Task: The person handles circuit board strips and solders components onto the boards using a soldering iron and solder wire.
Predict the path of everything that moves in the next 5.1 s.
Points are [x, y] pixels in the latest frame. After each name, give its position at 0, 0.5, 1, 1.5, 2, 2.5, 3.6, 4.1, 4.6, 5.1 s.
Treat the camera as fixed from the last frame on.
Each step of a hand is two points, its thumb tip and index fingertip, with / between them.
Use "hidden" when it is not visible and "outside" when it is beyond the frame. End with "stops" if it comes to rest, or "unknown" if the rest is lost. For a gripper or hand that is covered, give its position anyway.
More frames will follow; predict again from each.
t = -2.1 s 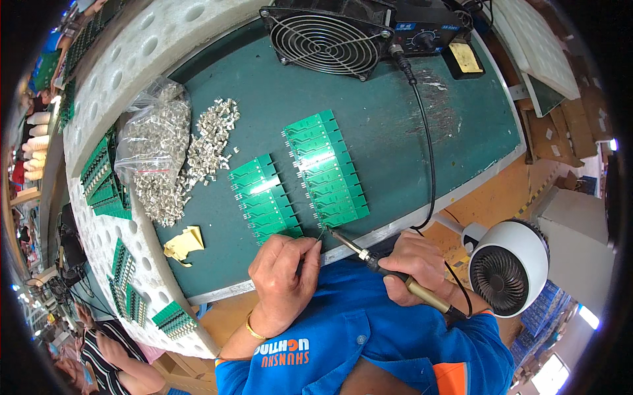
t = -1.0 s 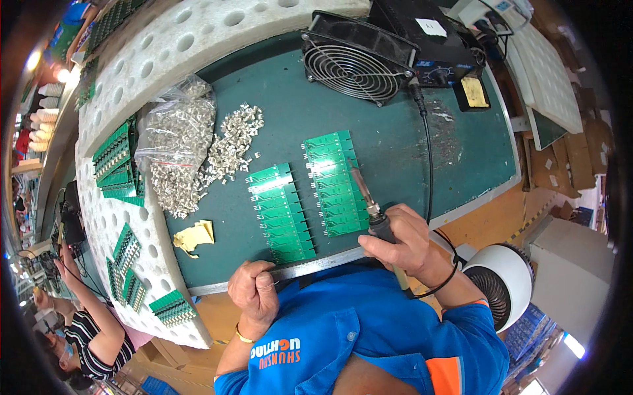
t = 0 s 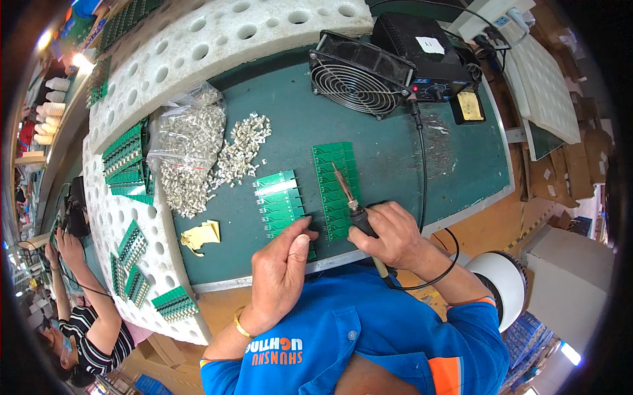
soldering iron: [361, 221] [362, 219] [364, 216] [355, 204] [285, 226] [261, 230] hidden [267, 206] [275, 213] [280, 215]
green circuit board strip: [337, 191] [340, 190] [341, 187] [302, 194] [240, 219] [222, 214] hidden [224, 200] [236, 197] [242, 198]
thin solder wire: [300, 243] [322, 227] [327, 213] [286, 239] hidden hidden hidden hidden hidden hidden
left hand: [304, 235]/[305, 221] [320, 221]/[318, 210] [325, 214]/[328, 207] [285, 240]/[288, 222] [236, 268]/[230, 243] [219, 264]/[216, 237] unknown
right hand: [361, 235]/[354, 230] [361, 236]/[356, 230] [362, 233]/[358, 227] [328, 238]/[337, 227] [269, 258]/[266, 258] [250, 259]/[242, 262] unknown

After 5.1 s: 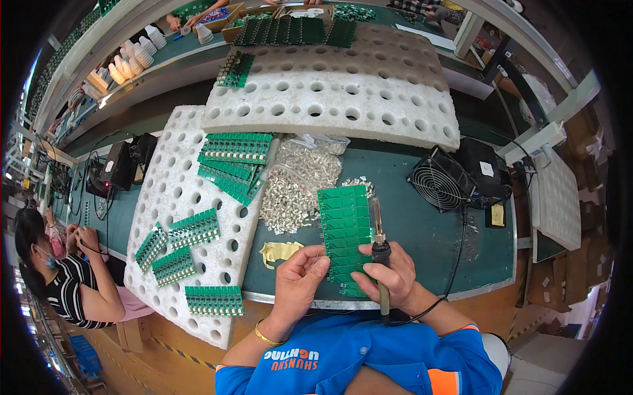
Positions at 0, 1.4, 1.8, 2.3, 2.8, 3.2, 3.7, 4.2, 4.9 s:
soldering iron: [381, 253] [412, 250] [412, 252] [412, 253] [426, 258] [423, 256] [421, 254] [418, 254] [413, 253]
green circuit board strip: [346, 234] [357, 258] [358, 261] [357, 262] [355, 261] [353, 261] [352, 262] [351, 263] [355, 267]
left hand: [326, 259]/[328, 246] [324, 270]/[329, 259] [325, 273]/[330, 263] stops
right hand: [352, 273]/[369, 267] [424, 256]/[411, 250] [422, 256]/[411, 253] [419, 261]/[411, 255] [435, 265]/[427, 260] [433, 267]/[424, 259] [431, 264]/[422, 257] [426, 264]/[417, 255] [421, 263]/[412, 255]

